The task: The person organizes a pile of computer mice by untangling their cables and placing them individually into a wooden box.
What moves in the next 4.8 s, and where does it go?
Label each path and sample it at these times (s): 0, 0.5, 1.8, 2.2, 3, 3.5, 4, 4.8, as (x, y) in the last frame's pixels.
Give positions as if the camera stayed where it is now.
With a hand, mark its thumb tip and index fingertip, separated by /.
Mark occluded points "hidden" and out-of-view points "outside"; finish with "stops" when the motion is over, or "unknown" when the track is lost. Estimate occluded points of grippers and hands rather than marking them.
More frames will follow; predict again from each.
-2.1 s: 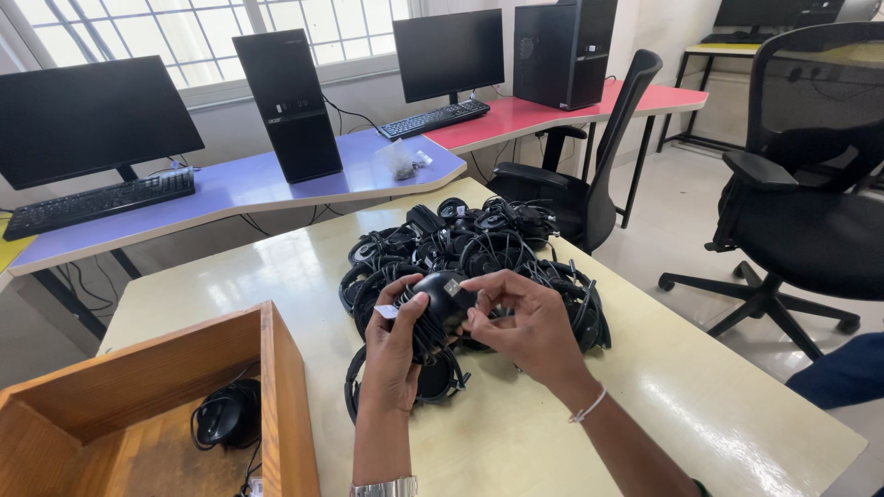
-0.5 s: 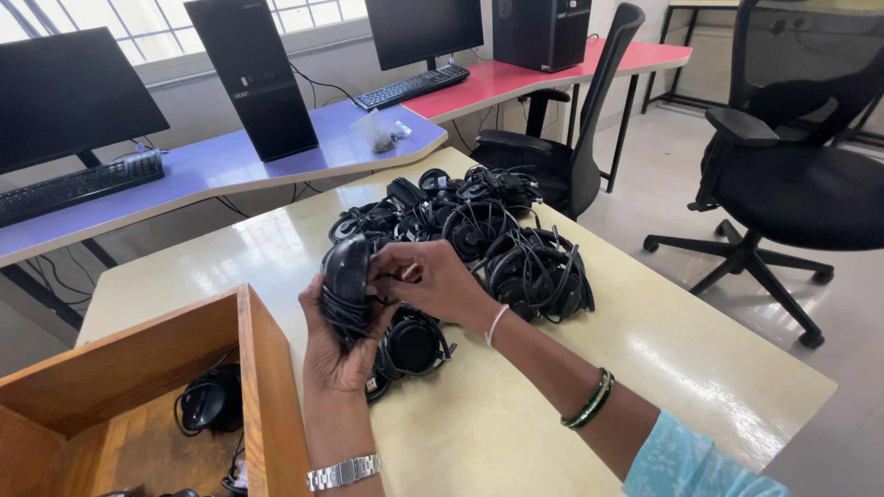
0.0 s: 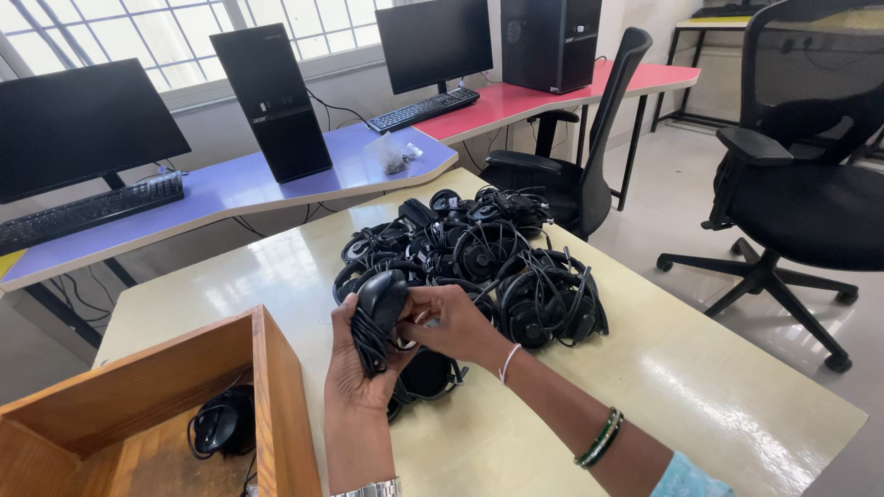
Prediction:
black wired mouse with wrapped cable: (378, 312) (389, 308) (373, 310) (368, 324) (359, 329) (375, 330) (393, 320) (322, 303)
left hand: (349, 297)/(377, 295) (358, 295)/(377, 293) (355, 295)/(373, 301) (353, 302)/(364, 306) (337, 307)/(356, 315) (374, 317)/(364, 304) (375, 302)/(379, 305) (320, 294)/(303, 317)
right hand: (401, 330)/(397, 319) (407, 333)/(404, 325) (395, 370)/(392, 353) (386, 374)/(383, 369) (378, 420)/(369, 415) (416, 307)/(410, 295) (393, 305)/(402, 291) (335, 293)/(328, 287)

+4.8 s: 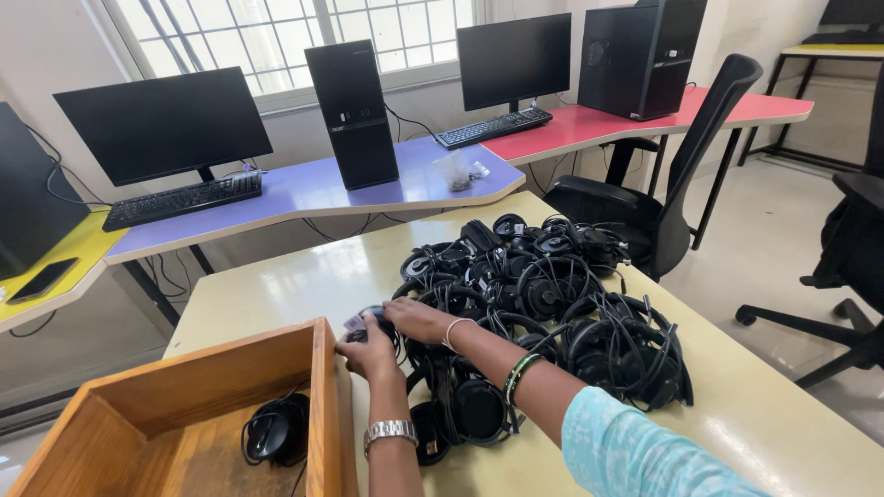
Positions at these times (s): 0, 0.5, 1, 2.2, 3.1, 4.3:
black wired mouse with wrapped cable: (373, 326) (380, 355) stops
black wired mouse with white cable tag: (276, 429) (276, 429) (276, 429) (237, 385) (504, 329) (393, 330)
left hand: (372, 315)/(352, 335) (389, 333)/(333, 353) (395, 336)/(364, 356) (273, 425)/(225, 377) (437, 420)/(415, 393) (405, 319)/(415, 324)
right hand: (386, 315)/(379, 306) (402, 306)/(390, 302) (437, 280)/(424, 269) (428, 317)/(413, 304) (529, 304)/(505, 281) (487, 405)/(464, 390)

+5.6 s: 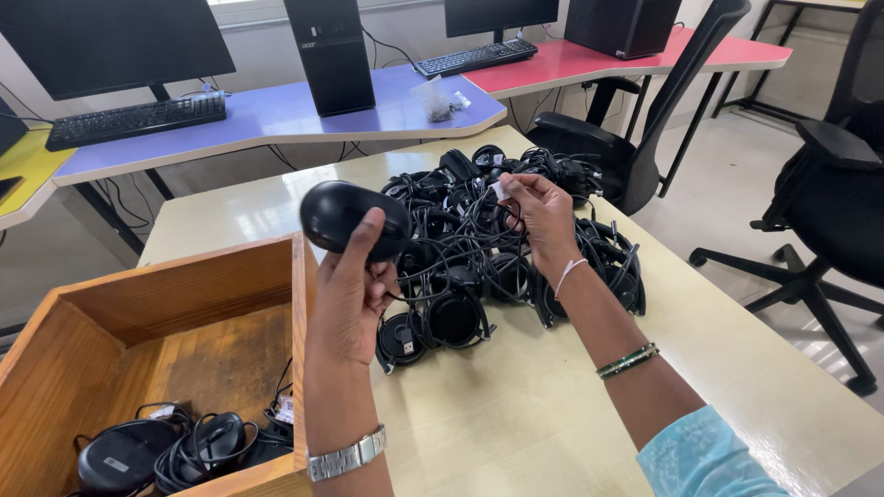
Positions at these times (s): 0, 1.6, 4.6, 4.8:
black wired mouse with white cable tag: (355, 221) (80, 308) hidden (89, 463)
right hand: (505, 178)/(505, 182) (600, 229)/(590, 198) (726, 249)/(694, 265) (640, 279)/(620, 300)

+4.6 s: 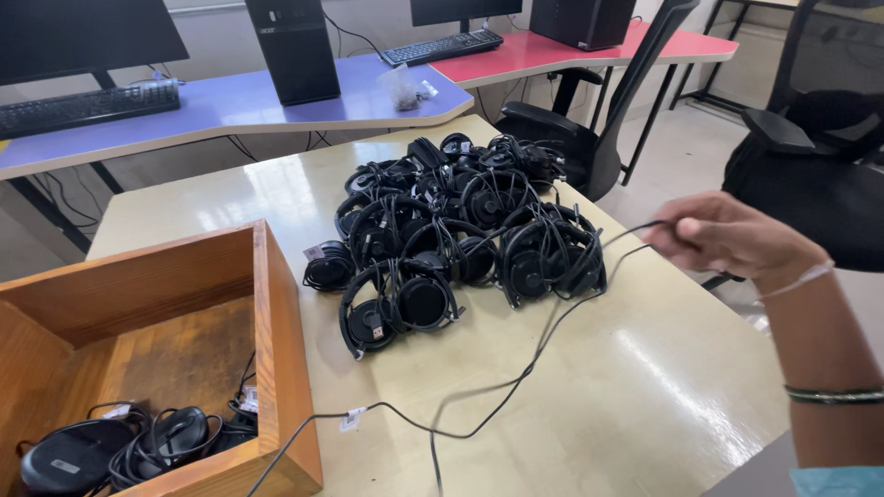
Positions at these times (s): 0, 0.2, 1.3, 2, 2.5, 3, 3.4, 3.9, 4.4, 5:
black wired mouse with white cable tag: hidden (54, 427) (407, 198) (349, 201) (303, 217) (422, 250) (448, 279) (469, 317) (454, 269) (410, 234)
right hand: (684, 223)/(656, 240) (605, 251)/(588, 273) (402, 160)/(398, 169) (385, 295)/(361, 278) (468, 232)/(467, 229) (460, 196)/(468, 175) (459, 233)/(456, 231) (472, 258)/(471, 260) (466, 237)/(458, 241) (433, 288)/(426, 290)

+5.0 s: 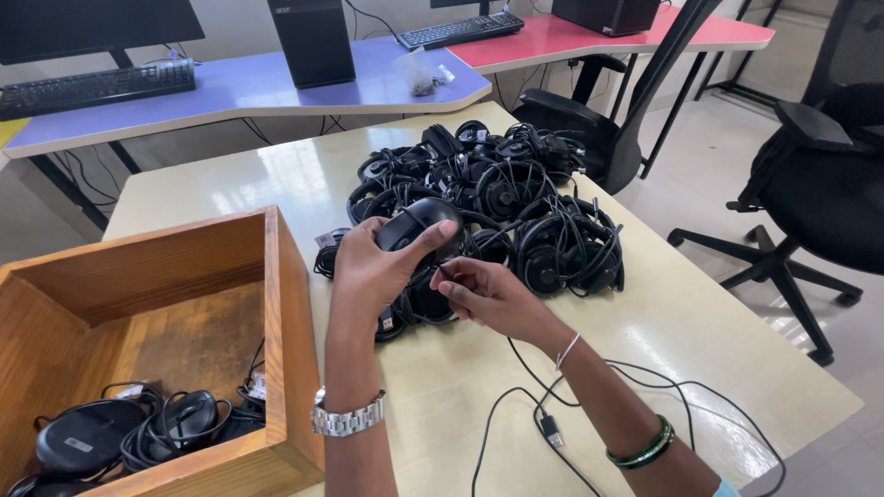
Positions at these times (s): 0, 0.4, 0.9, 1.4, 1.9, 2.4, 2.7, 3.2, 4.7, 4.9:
black wired mouse with white cable tag: (420, 232) (382, 212) (379, 228) (464, 274) (487, 287) (423, 190) (393, 210) (462, 279) (435, 194) (416, 184)
left hand: (449, 233)/(410, 245) (402, 205)/(373, 217) (426, 233)/(366, 230) (475, 270)/(454, 272) (498, 299)/(477, 270) (432, 192)/(417, 198) (424, 202)/(377, 214) (474, 268)/(453, 281) (443, 193)/(416, 195) (426, 185)/(393, 190)
right hand: (443, 287)/(436, 290) (473, 271)/(462, 268) (460, 281)/(449, 282) (488, 234)/(483, 217) (496, 222)/(487, 227) (462, 257)/(452, 271) (441, 281)/(438, 267) (486, 279)/(487, 260) (459, 233)/(450, 213) (453, 252)/(444, 200)

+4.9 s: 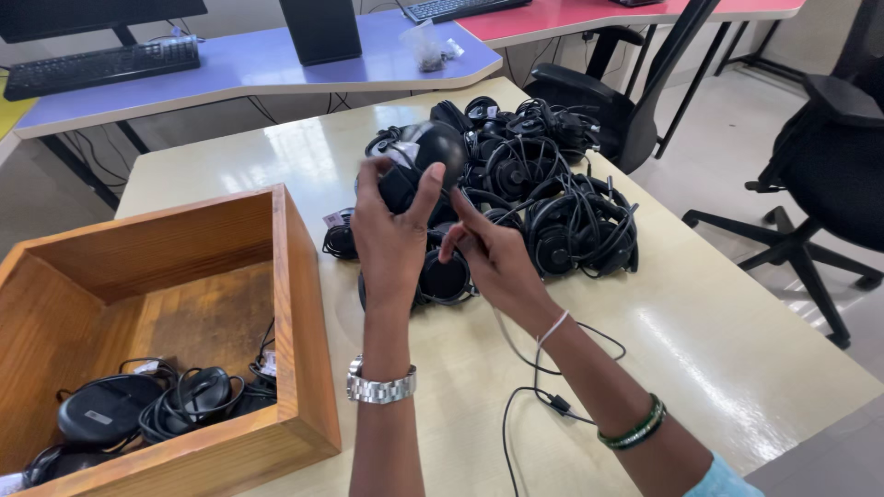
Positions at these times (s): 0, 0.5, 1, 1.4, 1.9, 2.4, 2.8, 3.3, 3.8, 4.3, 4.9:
black wired mouse with white cable tag: (421, 166) (390, 198) (440, 236) (506, 267) (501, 232) (361, 189) (445, 223) (460, 248) (471, 255) (475, 223) (415, 204)
left hand: (432, 166)/(398, 172) (412, 198)/(369, 202) (447, 224)/(420, 203) (506, 261)/(492, 224) (509, 260)/(483, 225) (387, 179)/(342, 184) (448, 231)/(420, 210) (484, 271)/(442, 230) (477, 233)/(447, 233) (477, 209)/(451, 220) (371, 171)/(377, 196)
right hand: (459, 236)/(450, 182) (461, 292)/(461, 280) (462, 226)/(470, 214) (491, 209)/(487, 200) (509, 195)/(504, 191) (424, 272)/(406, 253) (558, 180)/(544, 176) (469, 292)/(455, 209) (465, 293)/(482, 219) (495, 183)/(513, 196) (501, 204)/(495, 139)

